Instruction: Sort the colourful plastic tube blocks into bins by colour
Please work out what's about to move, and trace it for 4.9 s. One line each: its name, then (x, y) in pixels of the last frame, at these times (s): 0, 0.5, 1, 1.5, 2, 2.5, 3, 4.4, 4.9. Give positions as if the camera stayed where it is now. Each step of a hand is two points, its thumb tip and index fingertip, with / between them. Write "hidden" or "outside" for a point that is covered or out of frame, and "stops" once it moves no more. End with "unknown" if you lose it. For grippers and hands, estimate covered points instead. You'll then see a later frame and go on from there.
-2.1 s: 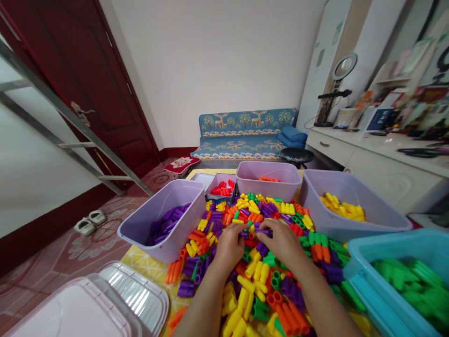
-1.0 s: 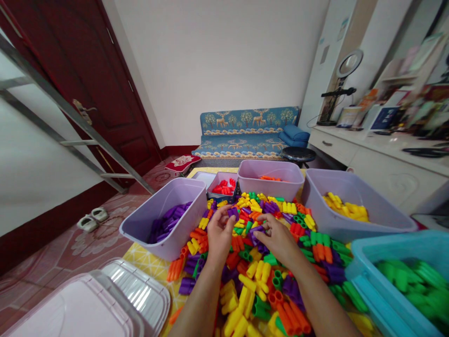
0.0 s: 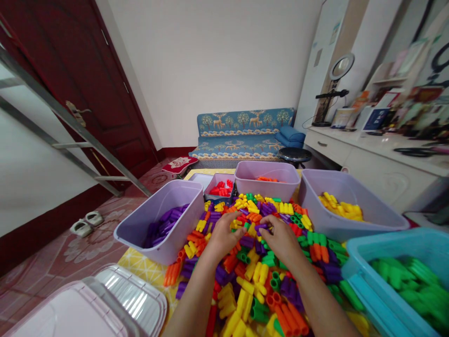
orange tube block: hidden hidden hidden (249, 230) (249, 229) (250, 224) (254, 220) stops
left hand: (245, 227)/(243, 213) (256, 257)/(252, 226) (244, 232)/(247, 223) (247, 236)/(249, 216) (246, 235)/(252, 226) (246, 224)/(247, 221) (251, 229)/(252, 226) (246, 226)/(248, 225) (244, 222)/(246, 224)
right hand: (262, 228)/(260, 225) (266, 232)/(269, 238) (256, 230)/(255, 223) (257, 234)/(251, 230) (257, 234)/(250, 227) (252, 229)/(251, 225) (252, 224)/(256, 217) (255, 228)/(254, 221) (258, 223)/(258, 221)

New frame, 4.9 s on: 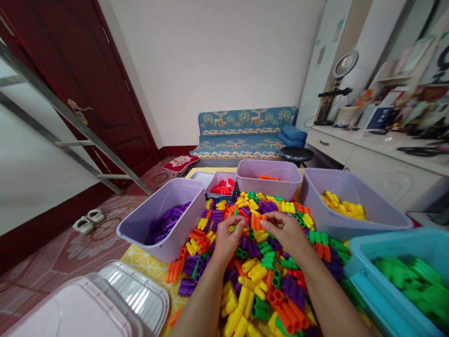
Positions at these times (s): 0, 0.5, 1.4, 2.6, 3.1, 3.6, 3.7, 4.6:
orange tube block: (256, 222) (261, 259) hidden hidden hidden hidden hidden hidden
left hand: (245, 221)/(248, 222) (244, 221)/(246, 220) (238, 220)/(242, 219) (252, 235)/(248, 217) (250, 232)/(251, 218) (247, 225)/(237, 204) (248, 225)/(241, 204) (247, 235)/(254, 217)
right hand: (260, 221)/(260, 220) (266, 253)/(261, 251) (265, 216)/(266, 209) (254, 237)/(257, 216) (258, 234)/(255, 213) (257, 227)/(260, 229) (261, 223)/(261, 226) (254, 233)/(251, 218)

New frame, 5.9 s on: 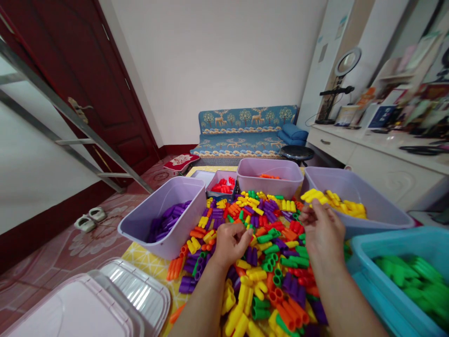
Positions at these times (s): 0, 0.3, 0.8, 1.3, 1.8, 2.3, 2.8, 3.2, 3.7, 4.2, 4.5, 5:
yellow tube block: (314, 197) (339, 200) hidden hidden hidden hidden hidden hidden hidden hidden hidden hidden
yellow tube block: hidden hidden (253, 231) (253, 231) (250, 231) (253, 233) (261, 217) (339, 194) hidden hidden hidden hidden
left hand: (251, 231)/(240, 246) (256, 237)/(256, 242) (255, 242)/(258, 227) (250, 235)/(254, 224) (243, 227)/(251, 220) (244, 228)/(248, 225) (240, 225)/(247, 221) (242, 228)/(250, 225) (248, 233)/(250, 222) (245, 235)/(251, 219) (246, 228)/(251, 221) (243, 225)/(249, 216)
right hand: (311, 201)/(313, 206) (327, 202)/(331, 206) (287, 210)/(285, 206) (263, 235)/(257, 220) (251, 239)/(247, 225) (256, 238)/(249, 229) (265, 220)/(264, 213) (330, 200)/(339, 199) (266, 228)/(268, 216) (261, 232)/(257, 220) (258, 235)/(255, 226) (257, 227)/(255, 226)

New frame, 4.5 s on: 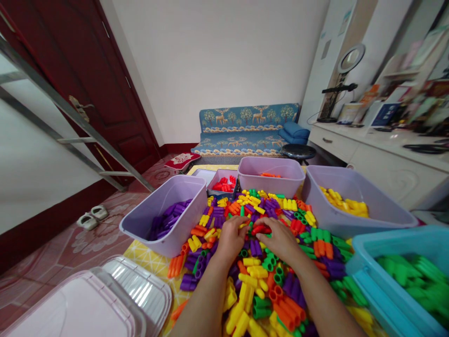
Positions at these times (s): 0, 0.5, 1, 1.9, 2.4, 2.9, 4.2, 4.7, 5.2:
yellow tube block: (243, 226) (245, 223) (243, 219) (249, 221) (247, 223) (249, 224) (256, 226) (258, 226) hidden
left hand: (247, 227)/(252, 219) (244, 224)/(250, 214) (248, 222)/(243, 216) (251, 223)/(248, 217) (248, 226)/(247, 217) (249, 228)/(248, 222) (245, 231)/(248, 221) stops
right hand: (259, 233)/(256, 225) (258, 225)/(256, 224) (258, 221)/(258, 221) (254, 226)/(251, 224) (252, 228)/(251, 225) (251, 231)/(252, 229) (263, 227)/(259, 215) (286, 248)/(280, 237) (264, 241)/(259, 220)

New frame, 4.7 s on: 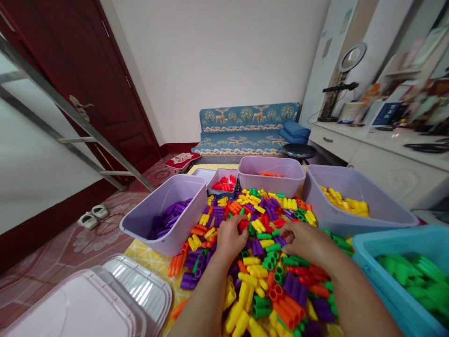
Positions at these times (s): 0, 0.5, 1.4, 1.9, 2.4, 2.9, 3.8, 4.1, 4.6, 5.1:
green triple tube block: hidden (258, 232) (263, 233) (315, 194) hidden hidden hidden hidden hidden hidden
green tube block: hidden hidden (252, 231) (250, 226) (252, 226) (251, 223) (279, 203) (441, 226) hidden hidden
left hand: (244, 229)/(248, 218) (246, 231)/(249, 217) (248, 235)/(252, 217) (246, 231)/(251, 217) (247, 232)/(253, 216) (249, 227)/(251, 212) (252, 223)/(250, 215) (254, 224)/(254, 218) (242, 214)/(246, 214) (242, 216)/(244, 216)
right hand: (286, 247)/(280, 236) (264, 240)/(259, 220) (261, 233)/(259, 229) (309, 198)/(311, 195) unknown

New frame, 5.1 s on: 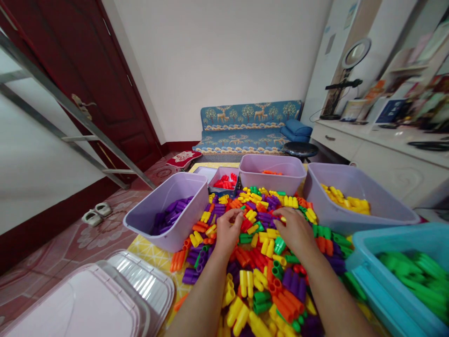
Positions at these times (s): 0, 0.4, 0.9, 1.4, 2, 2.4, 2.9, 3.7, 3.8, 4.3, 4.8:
purple tube block: hidden hidden hidden (251, 225) (206, 190) hidden hidden hidden hidden hidden hidden
left hand: (243, 214)/(245, 214) (251, 227)/(255, 217) (252, 234)/(257, 217) (252, 228)/(255, 222) (206, 195)/(209, 195) (191, 194)/(198, 190) (246, 240)/(245, 218) (243, 217)/(244, 211) (242, 217)/(244, 212) (246, 212)/(248, 210) (251, 217)/(253, 212)
right hand: (275, 220)/(272, 215) (266, 231)/(260, 214) (262, 233)/(254, 221) (260, 228)/(257, 216) (261, 234)/(256, 220) (261, 234)/(255, 220) (261, 232)/(255, 220) (248, 247)/(241, 232) (248, 253)/(240, 240) (259, 216)/(255, 217) (260, 221)/(258, 220)

